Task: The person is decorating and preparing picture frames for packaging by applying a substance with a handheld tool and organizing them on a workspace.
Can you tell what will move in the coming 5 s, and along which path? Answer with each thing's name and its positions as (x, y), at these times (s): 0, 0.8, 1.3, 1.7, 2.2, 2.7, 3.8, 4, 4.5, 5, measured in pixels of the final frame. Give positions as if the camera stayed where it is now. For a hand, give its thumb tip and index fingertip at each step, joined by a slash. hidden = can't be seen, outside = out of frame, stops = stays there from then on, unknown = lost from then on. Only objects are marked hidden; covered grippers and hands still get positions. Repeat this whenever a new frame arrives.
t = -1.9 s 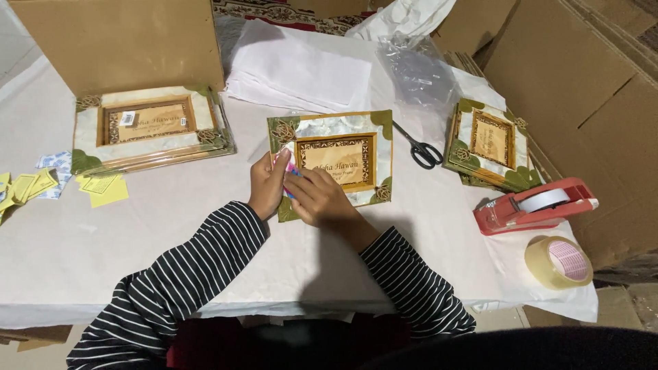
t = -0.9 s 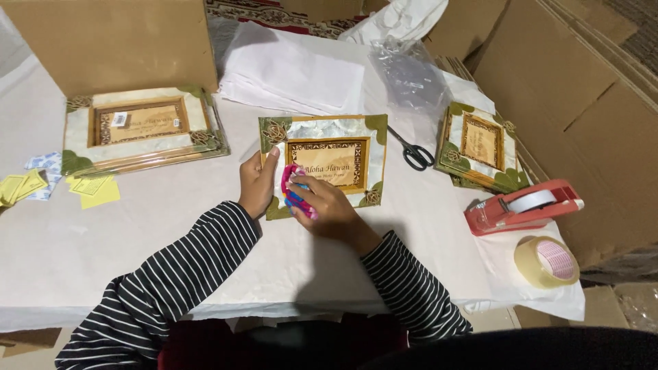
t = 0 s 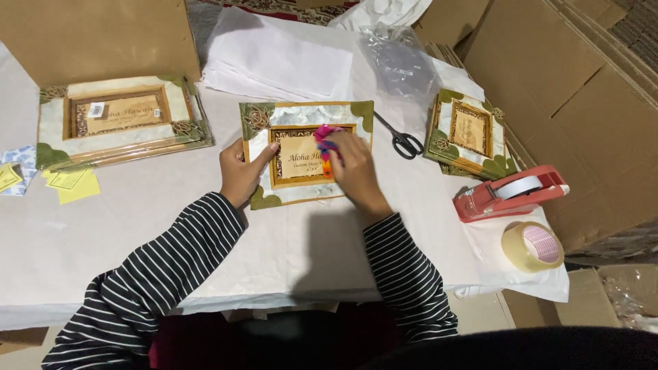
green and white Aloha Hawaii picture frame: (307, 154) (311, 152) (318, 150) (318, 151) (313, 149) (318, 154) (322, 158) (321, 159) (325, 162) (333, 166)
pink, blue and orange cloth: (326, 145) (328, 162) (311, 148) (291, 182) (330, 167) (357, 140) (391, 143) (378, 147) (375, 159) (401, 153)
left hand: (278, 141)/(269, 151) (288, 146)/(274, 152) (276, 145)/(276, 159) (292, 154)/(278, 148) (286, 157)/(270, 134) (288, 163)/(275, 140) (290, 167)/(278, 144) (289, 166)/(278, 144) (295, 169)/(281, 144) (299, 175)/(289, 159)
right hand: (330, 150)/(323, 140) (329, 169)/(332, 168) (315, 163)/(307, 148) (284, 190)/(284, 184) (334, 174)/(330, 168) (358, 141)/(355, 138) (404, 137)/(406, 134) (391, 133)/(390, 125) (395, 139)/(379, 146) (434, 134)/(408, 144)

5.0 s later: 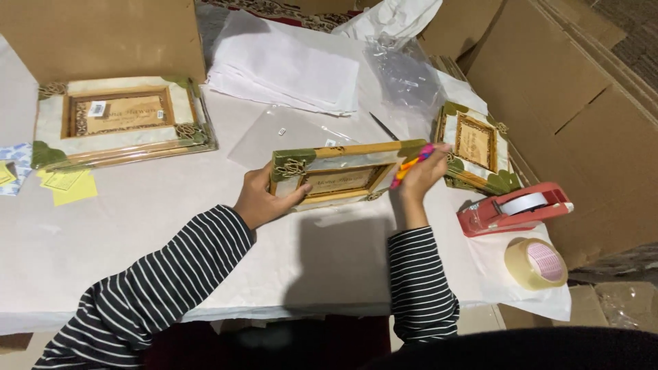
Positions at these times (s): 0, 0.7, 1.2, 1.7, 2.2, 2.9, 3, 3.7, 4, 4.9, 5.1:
green and white Aloha Hawaii picture frame: (344, 176) (350, 183) (347, 183) (346, 178) (340, 173) (339, 173) (333, 171) (316, 163) (302, 163) (307, 159) (312, 156)
pink, blue and orange cloth: (412, 164) (353, 164) (372, 162) (387, 143) (419, 149) (398, 166) (394, 166) (374, 129) (341, 157) (343, 169) (346, 164)
left hand: (310, 184)/(299, 167) (311, 196)/(305, 181) (315, 194)/(308, 180) (311, 185)/(302, 175) (308, 181)/(297, 164) (311, 183)/(295, 166) (310, 178)/(291, 167) (294, 160)/(275, 146) (281, 148)/(266, 143) (281, 137)/(268, 136) (275, 136)/(262, 127)
right hand: (447, 146)/(419, 155) (352, 188)/(353, 161) (386, 171)/(383, 154) (385, 161)/(386, 138) (431, 142)/(430, 124) (421, 140)/(403, 149) (418, 150)/(399, 154) (363, 154)/(372, 127) (351, 170)/(342, 165) (347, 178)/(344, 173) (351, 170)/(351, 168)

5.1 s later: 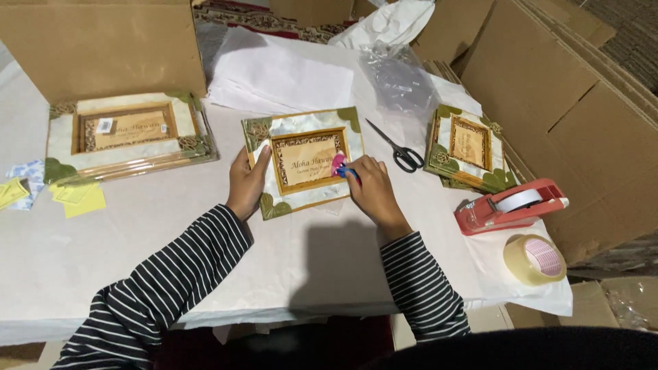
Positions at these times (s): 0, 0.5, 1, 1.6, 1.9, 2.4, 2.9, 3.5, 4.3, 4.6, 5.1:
green and white Aloha Hawaii picture frame: (307, 160) (318, 164) (330, 169) (330, 165) (329, 166) (325, 162) (324, 161) (326, 161) stops
pink, blue and orange cloth: (341, 168) (292, 183) (360, 166) (305, 191) (312, 189) (349, 151) (350, 152) (348, 156) (307, 175) (307, 188) (326, 180)
left hand: (271, 143)/(259, 135) (286, 158)/(277, 144) (307, 182)/(291, 167) (303, 178)/(287, 163) (302, 175)/(287, 162) (300, 170)/(286, 162) (302, 173)/(286, 165) (302, 173)/(286, 164) (303, 172)/(287, 161) stops
right hand: (347, 173)/(346, 171) (294, 192)/(295, 187) (363, 160)/(365, 156) (297, 194)/(300, 190) (313, 194)/(313, 189) (352, 157)/(350, 144) (348, 159)/(349, 144) (350, 162)/(346, 151) (309, 186)/(302, 184) (310, 191)/(303, 196) (333, 184)/(329, 188)

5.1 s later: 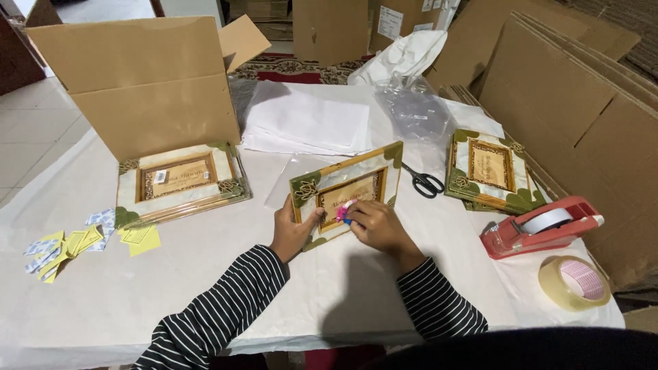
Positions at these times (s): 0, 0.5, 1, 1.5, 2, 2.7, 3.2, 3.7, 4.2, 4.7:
pink, blue and orange cloth: (345, 213) (368, 196) (367, 195) (335, 209) (336, 216) (334, 221) (340, 217) (361, 199) (348, 209) (334, 216)
right hand: (352, 216)/(349, 220) (376, 201)/(369, 202) (369, 197)/(361, 187) (334, 220)/(328, 201) (329, 226)/(326, 215) (331, 223)/(326, 217) (340, 223)/(334, 220) (366, 205)/(362, 205) (351, 218)/(347, 216) (331, 230)/(326, 230)

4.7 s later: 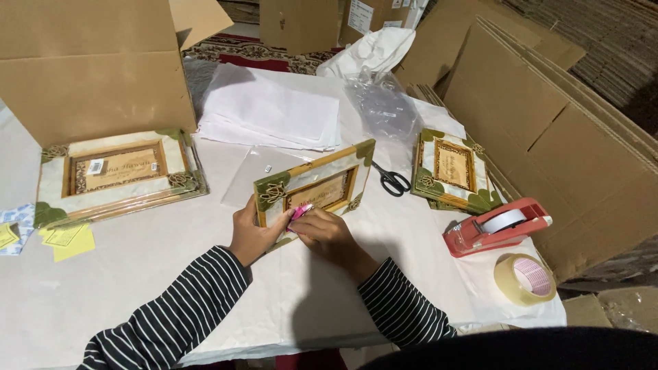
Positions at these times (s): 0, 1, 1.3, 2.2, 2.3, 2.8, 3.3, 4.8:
pink, blue and orange cloth: (300, 215) (308, 210) (328, 199) (375, 168) (381, 165) (369, 169) (368, 171) hidden
left hand: (291, 212)/(275, 196) (289, 207)/(271, 193) (287, 204)/(270, 191) (292, 209)/(276, 195) (292, 210)/(275, 197) (287, 204)/(269, 191) (280, 198)/(261, 184) (268, 196)/(250, 180)
right hand: (297, 230)/(291, 230) (313, 217)/(308, 216) (332, 207)/(328, 204) (387, 176)/(383, 170) (380, 175)/(386, 166) (364, 176)/(362, 176) (360, 179)/(362, 180) (360, 178)/(352, 196)

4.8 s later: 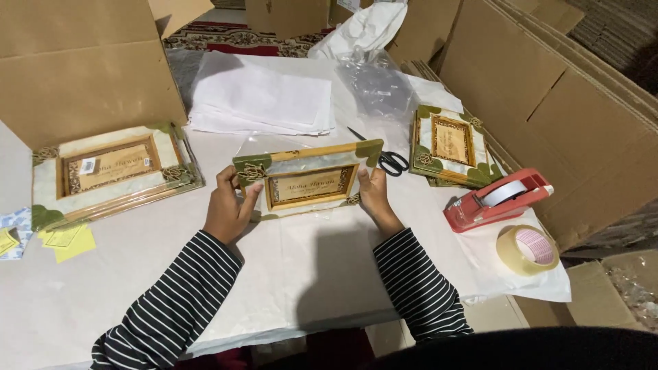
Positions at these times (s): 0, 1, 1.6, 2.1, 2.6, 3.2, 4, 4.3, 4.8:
green and white Aloha Hawaii picture frame: (308, 181) (310, 186) (323, 155) (296, 191) (333, 190) (344, 194) (305, 178) (294, 179) (304, 179)
pink, blue and orange cloth: hidden hidden (369, 175) (297, 226) (314, 205) (353, 187) (292, 180) (324, 155) (302, 175)
left hand: (262, 183)/(241, 168) (257, 180)/(240, 169) (265, 181)/(262, 168) (274, 184)/(269, 170) (299, 222)/(301, 191) (301, 233)/(311, 201) (277, 194)/(275, 168) (272, 185)/(270, 165) (286, 192)/(279, 177)
right hand: (353, 158)/(346, 178) (355, 166)/(360, 179) (353, 178)/(370, 184) (304, 228)/(306, 223) (290, 254)/(295, 222) (359, 201)/(359, 183) (275, 254)/(280, 194) (309, 190)/(317, 157) (286, 207)/(291, 189)

